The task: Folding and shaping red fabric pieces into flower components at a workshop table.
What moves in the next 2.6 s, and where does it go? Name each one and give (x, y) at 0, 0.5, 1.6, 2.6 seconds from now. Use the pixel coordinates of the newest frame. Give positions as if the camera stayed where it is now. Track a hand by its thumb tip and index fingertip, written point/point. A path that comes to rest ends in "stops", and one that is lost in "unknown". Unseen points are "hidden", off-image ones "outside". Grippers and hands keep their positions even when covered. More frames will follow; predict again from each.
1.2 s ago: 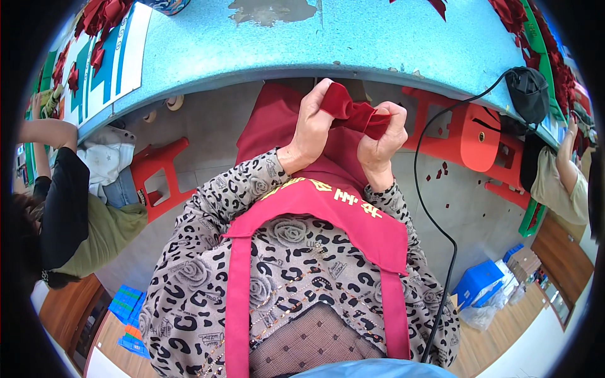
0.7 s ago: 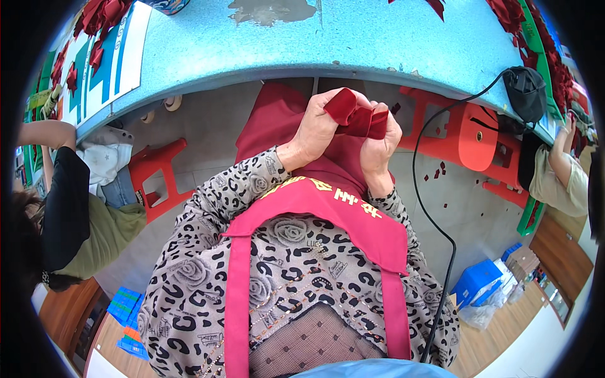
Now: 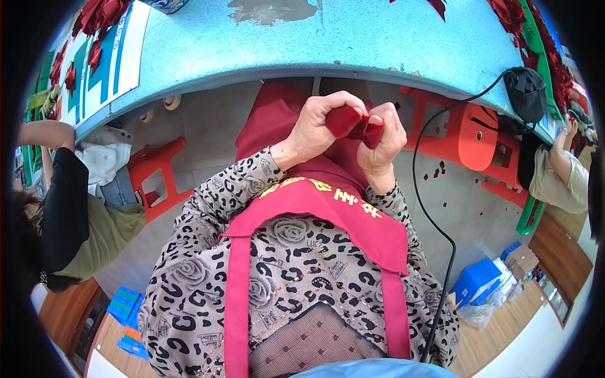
red velvet ribbon bow: (357, 127) (358, 119) (341, 151) (331, 127)
left hand: (357, 109)/(359, 114) (349, 110)/(352, 115) (343, 147)/(347, 133) (324, 97)/(325, 111)
right hand: (370, 115)/(371, 119) (364, 114)/(364, 114) (344, 164)/(366, 152) (349, 117)/(347, 117)

